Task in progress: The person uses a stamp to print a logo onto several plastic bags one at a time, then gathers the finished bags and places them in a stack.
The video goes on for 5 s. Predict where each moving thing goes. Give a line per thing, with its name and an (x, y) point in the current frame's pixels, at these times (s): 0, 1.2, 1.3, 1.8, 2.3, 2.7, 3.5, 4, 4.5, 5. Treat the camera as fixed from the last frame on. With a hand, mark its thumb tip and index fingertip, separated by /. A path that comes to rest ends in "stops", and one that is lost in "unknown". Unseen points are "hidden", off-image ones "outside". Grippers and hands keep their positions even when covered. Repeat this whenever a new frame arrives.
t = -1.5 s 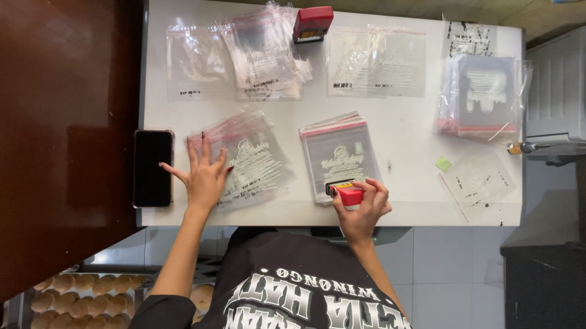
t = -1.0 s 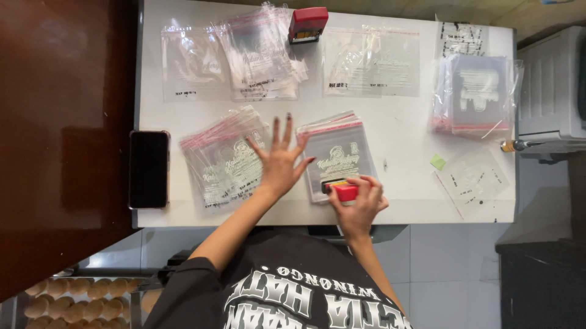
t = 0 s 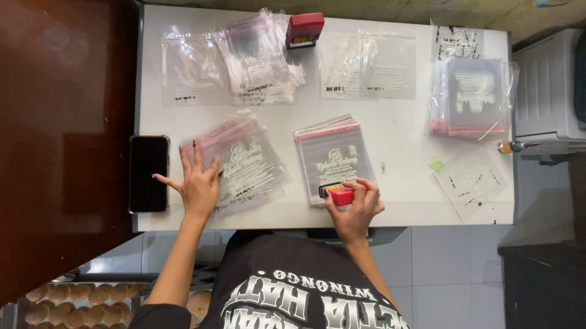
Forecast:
red self-inking stamp: (340, 194) (342, 195) (338, 194) (356, 200) (355, 196) (335, 192) (381, 202) (336, 195) (371, 200) (381, 200)
clear printed plastic bag: (335, 164) (244, 166) (245, 166) (235, 167) hidden hidden hidden hidden hidden hidden
clear printed plastic bag: hidden (336, 165) (336, 165) (337, 167) (246, 163) (241, 167) (241, 167) hidden hidden hidden
clear printed plastic bag: hidden hidden hidden hidden (337, 164) (337, 164) (335, 166) (251, 172) (251, 171) hidden
clear printed plastic bag: hidden hidden hidden hidden hidden hidden hidden (335, 165) (341, 167) (276, 173)
left hand: (218, 171)/(218, 160) (232, 166)/(228, 153) (230, 173)/(221, 152) (320, 166)/(318, 151) (248, 153)/(250, 148) (253, 151)/(247, 136) (320, 162)/(318, 158) (228, 169)/(217, 143) (324, 166)/(320, 152) (267, 168)/(268, 160)
right hand: (324, 193)/(343, 186) (326, 192)/(345, 187) (323, 193)/(341, 186) (344, 195)/(362, 192) (340, 193)/(361, 189) (319, 191)/(335, 185) (368, 195)/(391, 196) (322, 191)/(339, 186) (358, 196)/(377, 192) (368, 193)/(391, 194)

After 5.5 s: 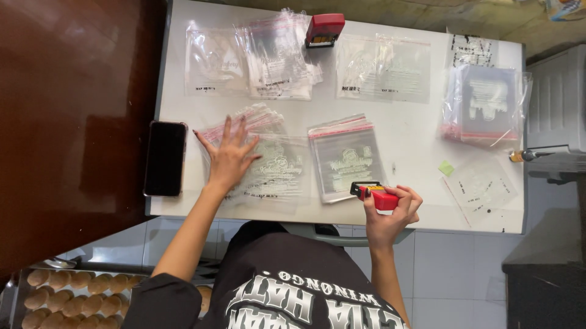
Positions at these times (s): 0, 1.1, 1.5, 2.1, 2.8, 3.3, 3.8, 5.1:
red self-inking stamp: (377, 196) (345, 194) (380, 203) (337, 193) (367, 197) (332, 195) (337, 194) (343, 185)
clear printed plastic bag: (270, 168) (260, 159) (260, 159) hidden hidden hidden hidden hidden
clear printed plastic bag: (348, 163) (348, 163) (352, 163) (248, 151) (238, 154) hidden hidden hidden
clear printed plastic bag: hidden hidden hidden (339, 163) (333, 165) (247, 174) (245, 179) (231, 162)
clear printed plastic bag: hidden hidden hidden hidden hidden (331, 165) (331, 165) (320, 140)
left hand: (260, 154)/(259, 139) (295, 143)/(288, 123) (333, 159)/(333, 148) (234, 142)/(234, 134) (319, 167)/(316, 160) (227, 145)/(227, 142) (216, 147)/(218, 142) (214, 155)/(202, 138)
right hand: (364, 189)/(387, 190) (330, 191)/(346, 187) (368, 199)/(388, 198) (320, 190)/(336, 183) (352, 192)/(375, 190) (312, 198)/(328, 187) (317, 196)/(334, 185) (345, 128)/(342, 120)

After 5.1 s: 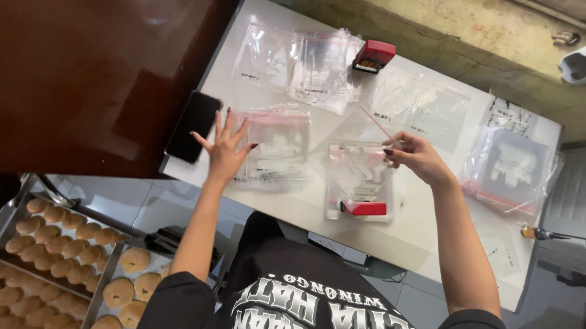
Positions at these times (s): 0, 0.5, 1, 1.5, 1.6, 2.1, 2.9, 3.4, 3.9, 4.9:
red self-inking stamp: (364, 208) (364, 208) (364, 208) (364, 208) (364, 208) (364, 208) (364, 208) (439, 214) (359, 198) (403, 210)
clear printed plastic bag: (270, 153) (277, 146) (282, 152) (279, 147) (270, 139) (271, 146) (278, 146) stops
clear printed plastic bag: (357, 157) (366, 164) (376, 162) (377, 165) (376, 165) (372, 163) (287, 126) (362, 162) (360, 172) (363, 174)
left hand: (254, 142)/(250, 123) (312, 135)/(320, 126) (294, 150)/(299, 131) (277, 117)/(281, 107) (261, 109)/(260, 100) (270, 127)/(269, 114) (264, 112)/(269, 105) (333, 151)/(335, 146) (337, 161)/(337, 157) (342, 162)/(334, 138)
right hand: (387, 152)/(385, 144) (399, 155)/(396, 148) (422, 156)/(416, 147) (420, 160)/(415, 152) (419, 161)/(415, 152) (413, 159)/(409, 150) (364, 202)/(383, 177) (437, 220)/(467, 210) (342, 198)/(360, 187) (393, 205)/(420, 203)

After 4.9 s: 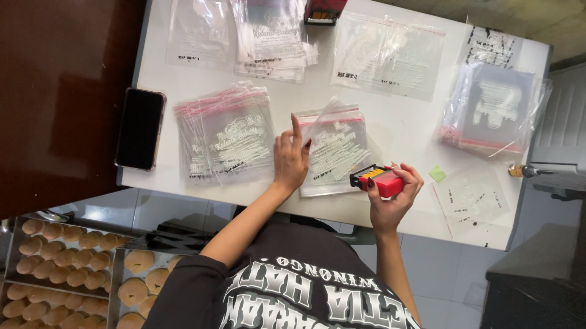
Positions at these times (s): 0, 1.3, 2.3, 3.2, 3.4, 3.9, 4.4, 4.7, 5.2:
red self-inking stamp: (379, 181) (385, 188) (349, 179) (410, 192) (418, 192) (412, 196) (400, 196) (356, 199) (338, 195)
clear printed plastic bag: (233, 140) (250, 130) (242, 131) hidden hidden hidden hidden hidden hidden
clear printed plastic bag: (336, 149) (341, 151) (341, 151) (266, 139) (249, 134) (246, 139) (233, 150) (226, 152) (226, 152)
left hand: (311, 140)/(298, 116) (308, 138)/(299, 128) (197, 111)/(194, 110) (258, 116)/(253, 113) (234, 118)/(227, 115) (286, 122)/(290, 113) (279, 125)/(286, 120) (320, 160)/(324, 139) (322, 160)/(322, 141)
right hand: (367, 179)/(395, 171) (372, 187)/(402, 178) (332, 184)/(350, 169) (400, 188)/(427, 182) (404, 186)/(433, 182) (394, 192)/(422, 187) (385, 192)/(413, 189) (340, 197)/(367, 188) (321, 195)/(341, 188)

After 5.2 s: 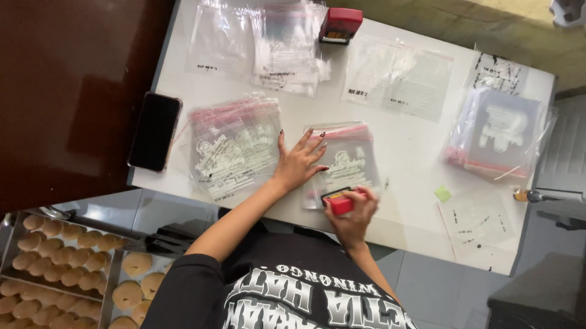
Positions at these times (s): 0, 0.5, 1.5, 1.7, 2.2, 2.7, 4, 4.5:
red self-inking stamp: (341, 201) (401, 211) (485, 205) (478, 202) (494, 212) (501, 225) (482, 195) (489, 223)
clear printed plastic bag: (341, 166) (342, 164) (240, 155) (236, 150) stops
left hand: (326, 166)/(326, 148) (324, 156)/(323, 152) (217, 126)/(211, 108) (225, 121)/(214, 103) (226, 131)/(215, 114) (236, 131)/(225, 112) (251, 142)/(243, 124) (257, 153)/(253, 137)
right hand: (324, 201)/(344, 194) (390, 203)/(420, 208) (474, 204)/(494, 202) (466, 200)/(485, 195) (490, 209)/(504, 210) (496, 223)/(510, 222) (473, 192)/(491, 193) (485, 223)/(496, 222)

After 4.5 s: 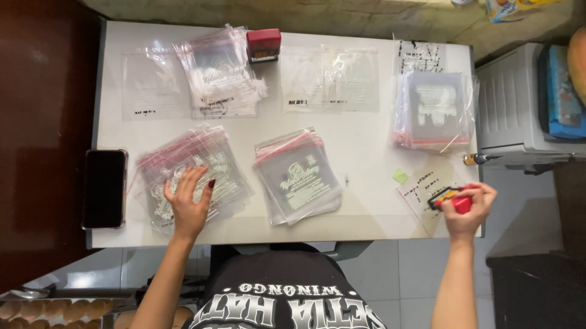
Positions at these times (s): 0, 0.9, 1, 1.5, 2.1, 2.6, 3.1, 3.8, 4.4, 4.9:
red self-inking stamp: (452, 200) (310, 205) (307, 206) (364, 204) (370, 193) (371, 198) stops
clear printed plastic bag: (299, 178) (299, 178) (299, 178) (294, 179) (298, 177) (293, 180) (302, 176) (206, 189) (195, 188) (211, 215)
left hand: (213, 184)/(207, 168) (288, 187)/(288, 171) (288, 186)/(286, 168) (286, 184)/(285, 173) (290, 181)/(287, 172) (286, 182)/(283, 173) (142, 230)/(130, 225) (187, 229)/(189, 231) (174, 209)/(177, 212) (165, 204)/(170, 210)
right hand: (449, 200)/(458, 198) (292, 206)/(305, 195) (288, 207)/(301, 199) (357, 195)/(378, 195) (359, 188)/(379, 182) (331, 170)/(339, 168) (335, 162)/(331, 147) (222, 160)/(215, 165) (245, 144)/(234, 147) (229, 216)/(237, 218)

